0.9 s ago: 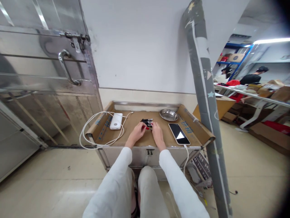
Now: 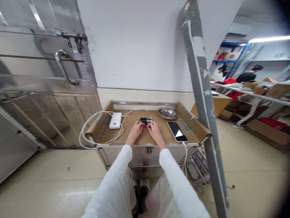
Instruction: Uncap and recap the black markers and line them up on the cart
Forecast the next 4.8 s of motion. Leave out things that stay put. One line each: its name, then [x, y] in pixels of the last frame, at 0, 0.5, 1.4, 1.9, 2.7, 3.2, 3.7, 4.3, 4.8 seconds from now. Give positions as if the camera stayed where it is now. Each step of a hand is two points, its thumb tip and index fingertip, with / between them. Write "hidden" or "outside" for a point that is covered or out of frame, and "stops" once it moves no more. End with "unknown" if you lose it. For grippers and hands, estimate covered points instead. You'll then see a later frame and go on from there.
left hand: [142, 126]/[145, 126] [145, 128]/[145, 128] [135, 124]/[135, 124] [136, 121]/[134, 122] [136, 117]/[134, 117] [140, 121]/[139, 121] [143, 127]/[143, 127] [145, 124]/[144, 123] [144, 123]/[144, 123]
right hand: [149, 127]/[148, 127] [148, 127]/[147, 128] [156, 126]/[155, 125] [155, 125]/[156, 120] [155, 122]/[156, 118] [157, 123]/[157, 119] [150, 126]/[148, 126] [150, 123]/[149, 124] [151, 123]/[149, 123]

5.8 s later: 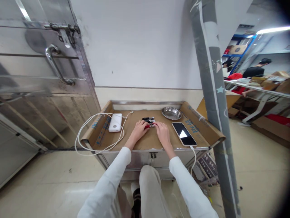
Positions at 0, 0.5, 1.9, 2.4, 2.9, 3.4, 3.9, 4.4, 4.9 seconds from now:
red marker: [149, 126] [149, 125] [134, 122] stops
left hand: [149, 128]/[149, 126] [147, 127]/[147, 126] [136, 124]/[138, 122] [147, 126]/[148, 126] [148, 127]/[149, 127] [148, 128]/[150, 126] [147, 127]/[150, 127] [148, 127]/[151, 126] [150, 128]/[150, 127]

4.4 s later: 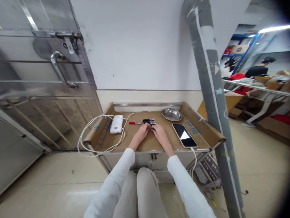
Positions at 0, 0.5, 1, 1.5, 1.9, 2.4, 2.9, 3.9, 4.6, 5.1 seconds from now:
black marker: [151, 127] [150, 127] [142, 124] [135, 125] stops
left hand: [148, 129]/[151, 128] [151, 129]/[151, 128] [144, 125]/[144, 124] [137, 125]/[138, 125] [137, 126]/[139, 124] [147, 126]/[147, 125] [148, 125]/[148, 125] [151, 127]/[150, 125] [148, 128]/[148, 125] [148, 128]/[148, 126]
right hand: [152, 128]/[151, 129] [158, 125]/[156, 125] [152, 130]/[150, 119] [154, 128]/[151, 124] [155, 127]/[152, 125] [155, 127]/[154, 126] [154, 125]/[153, 126] [154, 125]/[153, 125] stops

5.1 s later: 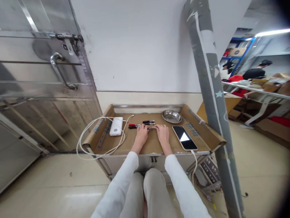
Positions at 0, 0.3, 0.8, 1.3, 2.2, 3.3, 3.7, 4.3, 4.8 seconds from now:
black marker: [150, 128] [146, 127] [135, 128] stops
left hand: [148, 130]/[148, 128] [145, 129]/[146, 127] [135, 130]/[136, 127] [137, 131]/[136, 126] [143, 124]/[144, 123] [145, 128]/[149, 125] [148, 128]/[148, 128] stops
right hand: [156, 126]/[155, 127] [152, 129]/[148, 123] [155, 129]/[151, 124] [151, 128]/[147, 124] [154, 128]/[150, 125] [153, 126]/[151, 124] [155, 127]/[153, 125] stops

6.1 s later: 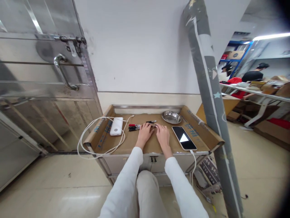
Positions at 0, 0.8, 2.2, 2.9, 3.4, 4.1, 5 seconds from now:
black marker: [151, 126] [150, 127] [136, 129] [133, 131] stops
black marker: [151, 122] [151, 122] [151, 122] [151, 122] [151, 122] [153, 127] [150, 126]
left hand: [153, 130]/[153, 125] [148, 129]/[148, 128] [140, 131]/[140, 128] [148, 127]/[150, 127] unknown
right hand: [157, 127]/[156, 125] [156, 128]/[154, 126] [153, 127]/[149, 123] [155, 127]/[154, 126] [154, 127]/[153, 127] [158, 125]/[157, 125] [154, 128]/[150, 124]

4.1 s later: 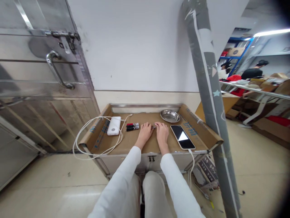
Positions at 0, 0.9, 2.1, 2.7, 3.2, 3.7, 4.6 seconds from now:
black marker: [152, 127] [149, 125] [138, 129] [134, 132] [134, 133] stops
left hand: [152, 129]/[151, 127] [147, 127]/[147, 126] [140, 131]/[139, 127] [138, 132]/[136, 128] [139, 132]/[137, 127] [138, 133]/[136, 127] [136, 131]/[134, 127]
right hand: [157, 124]/[156, 124] [152, 127]/[149, 123] [153, 129]/[150, 127] stops

